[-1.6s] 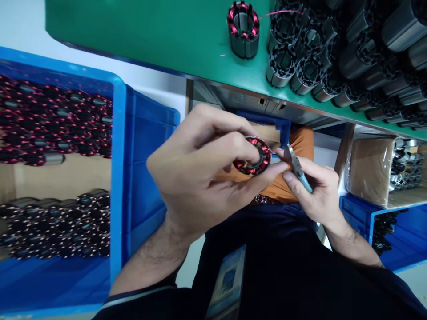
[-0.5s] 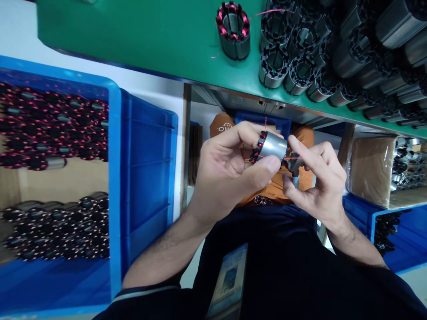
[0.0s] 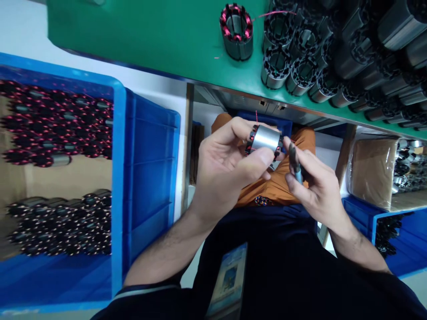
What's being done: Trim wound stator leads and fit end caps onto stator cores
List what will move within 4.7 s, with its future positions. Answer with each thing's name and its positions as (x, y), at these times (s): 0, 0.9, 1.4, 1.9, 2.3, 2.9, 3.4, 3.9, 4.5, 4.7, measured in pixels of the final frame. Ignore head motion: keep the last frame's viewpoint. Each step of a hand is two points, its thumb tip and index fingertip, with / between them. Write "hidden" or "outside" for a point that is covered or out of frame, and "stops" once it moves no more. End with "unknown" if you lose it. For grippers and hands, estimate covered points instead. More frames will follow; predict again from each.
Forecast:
stator with red windings: (264, 142) (57, 172) (64, 167) (75, 160) stops
stator with red windings: (237, 32) (237, 32) (237, 32) (252, 93) (264, 167) (257, 170) (268, 155) (279, 153) stops
blue-handled wire cutters: (295, 165) (279, 165) (259, 172) (307, 172) (301, 179) (296, 179) (302, 174) (297, 174) (305, 172) (311, 171)
left hand: (277, 151)/(263, 151) (85, 161)/(71, 166) (205, 81)/outside (277, 107)/(260, 109) (283, 176)/(292, 179) (288, 180)/(265, 180) (265, 162)/(270, 165) (282, 166)/(284, 163) (285, 158)/(283, 157) unknown
right hand: (283, 174)/(279, 135) (279, 180)/(274, 145) (264, 192)/(251, 151) (301, 189)/(287, 165) (296, 194)/(278, 165) (288, 192)/(268, 168) (289, 185)/(281, 145) (290, 179)/(285, 144) (291, 179)/(290, 139) (296, 177)/(290, 139)

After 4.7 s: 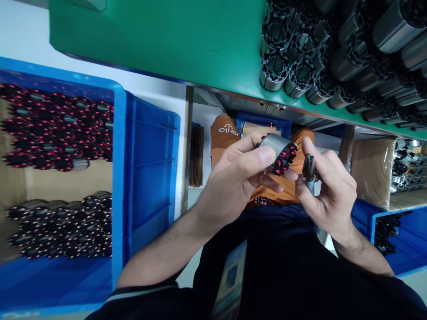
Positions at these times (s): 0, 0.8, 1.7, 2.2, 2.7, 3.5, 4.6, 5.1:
stator with red windings: (278, 154) (275, 152) (287, 160) (288, 161) (278, 154) (86, 173) hidden hidden
blue-handled wire cutters: (310, 172) (316, 178) (304, 191) (304, 191) (300, 181) (272, 176) outside outside
right hand: (295, 178)/(289, 141) (295, 188)/(290, 167) (288, 197)/(284, 182) (289, 194)/(285, 181) (286, 187)/(281, 179) (268, 192)/(264, 172) unknown

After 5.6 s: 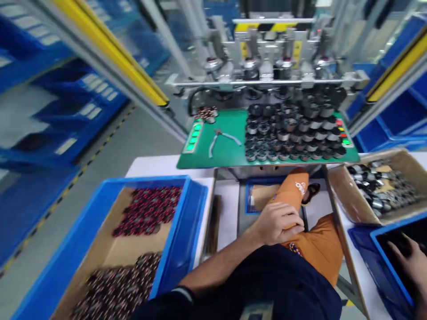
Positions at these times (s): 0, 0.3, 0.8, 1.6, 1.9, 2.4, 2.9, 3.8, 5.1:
steel stator core: hidden hidden hidden (398, 185) (409, 187) (404, 186) (408, 192) (401, 198) (404, 196)
steel stator core: hidden hidden hidden hidden (397, 196) (396, 197) (395, 199) (387, 203) (389, 202)
handful of black plastic end caps: hidden hidden (397, 247) (415, 250) outside (418, 201) (414, 204) (408, 207) (407, 205)
left hand: (302, 232)/(300, 229) (339, 225)/(333, 233) (385, 176)/(385, 173) (393, 188)/(395, 188) (406, 190)/(402, 193) (420, 202)/(401, 195) (408, 187)/(401, 197) (408, 192)/(404, 203) (407, 192)/(406, 198)

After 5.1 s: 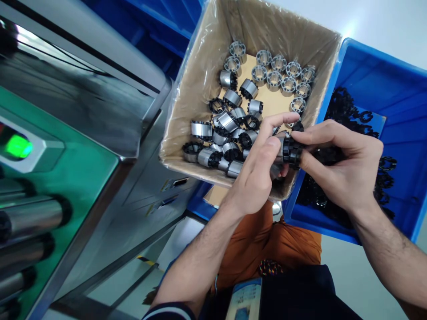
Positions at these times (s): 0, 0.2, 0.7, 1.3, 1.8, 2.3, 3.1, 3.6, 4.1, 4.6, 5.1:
steel stator core: (282, 147) (282, 147) (259, 156) (283, 146) (284, 146) (282, 130) hidden hidden hidden hidden hidden
steel stator core: (275, 171) (275, 171) (253, 139) (276, 169) hidden hidden (271, 146) (273, 149) (261, 143) (272, 139) (271, 144)
handful of black plastic end caps: (302, 148) (302, 148) (322, 147) (320, 142) (318, 146) (328, 152) (315, 162) (317, 159) (325, 144) (302, 144) (293, 147)
left hand: (281, 127)/(299, 120) (279, 124)/(300, 122) (226, 99)/(280, 143) (273, 116)/(293, 139) (291, 138)/(301, 128) unknown
right hand: (298, 149)/(290, 143) (295, 149)/(289, 145) (309, 141)/(309, 139) (305, 138)/(299, 142) (295, 149)/(288, 149) (295, 154)/(305, 144) (274, 175)/(277, 142) (276, 174)/(281, 145) (298, 152)/(297, 117) (287, 167)/(286, 108) (280, 172)/(283, 131)

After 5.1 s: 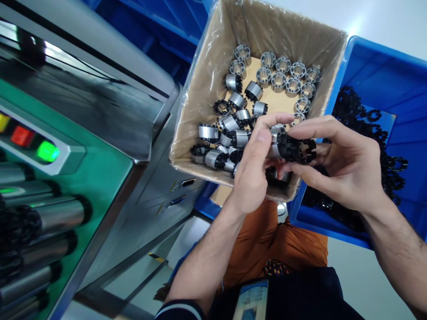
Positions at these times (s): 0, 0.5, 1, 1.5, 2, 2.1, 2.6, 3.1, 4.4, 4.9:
steel stator core: (276, 146) (280, 147) (265, 154) hidden hidden hidden hidden hidden hidden hidden
steel stator core: hidden hidden hidden hidden (288, 80) (287, 103) (289, 142) (289, 149) (281, 159) (293, 145)
steel stator core: hidden hidden hidden hidden (295, 113) (294, 132) (289, 170) (285, 177) (269, 160) (288, 171)
handful of black plastic end caps: hidden hidden (359, 110) (333, 135) (383, 112) (381, 115) (355, 150) (340, 156) (342, 146) (337, 147)
left hand: (271, 118)/(293, 124) (290, 125)/(299, 123) (284, 155)/(278, 144) (297, 119)/(303, 115) (302, 106)/(300, 90) (298, 109)/(297, 105) (285, 120)/(300, 136) (292, 134)/(303, 140) (315, 154)/(305, 156) (285, 129)/(309, 145)
right hand: (285, 174)/(288, 133) (286, 167)/(299, 133) (329, 122)/(337, 104) (325, 142)/(321, 135) (352, 107)/(360, 91) (348, 117)/(346, 96) (297, 172)/(312, 139) (288, 175)/(301, 147) (304, 157)/(311, 133) (308, 141)/(310, 128)

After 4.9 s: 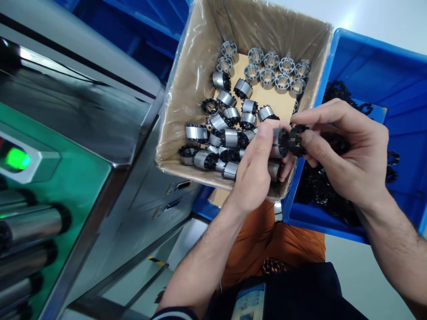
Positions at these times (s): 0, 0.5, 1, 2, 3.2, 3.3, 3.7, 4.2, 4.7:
steel stator core: (273, 169) (274, 172) (274, 175) (275, 174) (268, 174) (268, 174) (270, 176) (271, 176) (270, 154)
handful of black plastic end caps: (320, 142) (323, 149) (326, 151) (326, 148) (325, 152) (325, 153) (328, 153) (325, 154) (329, 130)
left hand: (266, 125)/(295, 142) (274, 133)/(303, 131) (270, 132)/(303, 132) (277, 131)/(306, 130) (259, 123)/(294, 125) (259, 122)/(294, 129) (261, 126)/(292, 128) (269, 130)/(299, 126) (292, 165)/(285, 125)
right hand: (292, 137)/(291, 123) (288, 146)/(283, 142) (292, 142)/(284, 148) (299, 135)/(286, 143) (277, 172)/(276, 137) (276, 174)/(277, 140) (280, 169)/(279, 142) (272, 176)/(275, 139) (320, 139)/(322, 123)

